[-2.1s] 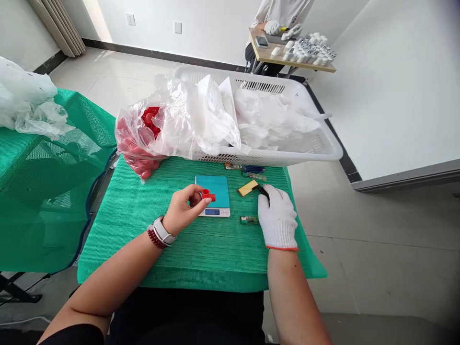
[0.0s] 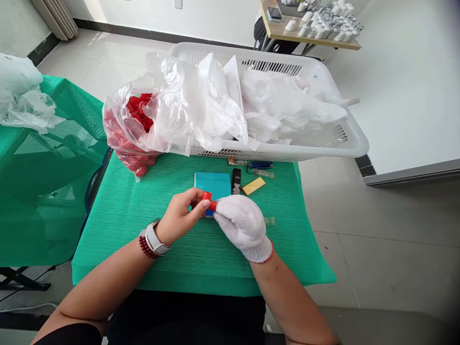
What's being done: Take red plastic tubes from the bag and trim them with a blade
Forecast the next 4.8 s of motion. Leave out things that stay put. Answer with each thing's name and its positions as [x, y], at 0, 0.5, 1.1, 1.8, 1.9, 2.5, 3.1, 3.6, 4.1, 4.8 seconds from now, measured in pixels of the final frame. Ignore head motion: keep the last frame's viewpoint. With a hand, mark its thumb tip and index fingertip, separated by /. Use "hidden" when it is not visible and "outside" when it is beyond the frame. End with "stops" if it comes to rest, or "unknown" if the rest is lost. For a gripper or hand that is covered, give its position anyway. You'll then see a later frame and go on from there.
red plastic tube fitting: [209, 201] [213, 206] [213, 202] [213, 205] [210, 202] [210, 206] [212, 203] [206, 245] [203, 256] [201, 253]
left hand: [212, 200]/[207, 206] [216, 213]/[208, 210] [214, 207]/[212, 203] [215, 207]/[210, 211] [214, 203]/[206, 215] [215, 204]/[202, 218] [217, 207]/[212, 205] [208, 244]/[205, 250] [203, 264]/[205, 253] [203, 261]/[203, 251]
right hand: [218, 213]/[213, 206] [219, 214]/[218, 214] [219, 210]/[217, 215] [221, 214]/[218, 215] [217, 214]/[215, 210] [215, 216]/[214, 210] [219, 213]/[218, 212] [210, 256]/[208, 259] [210, 264]/[205, 269] [209, 261]/[204, 270]

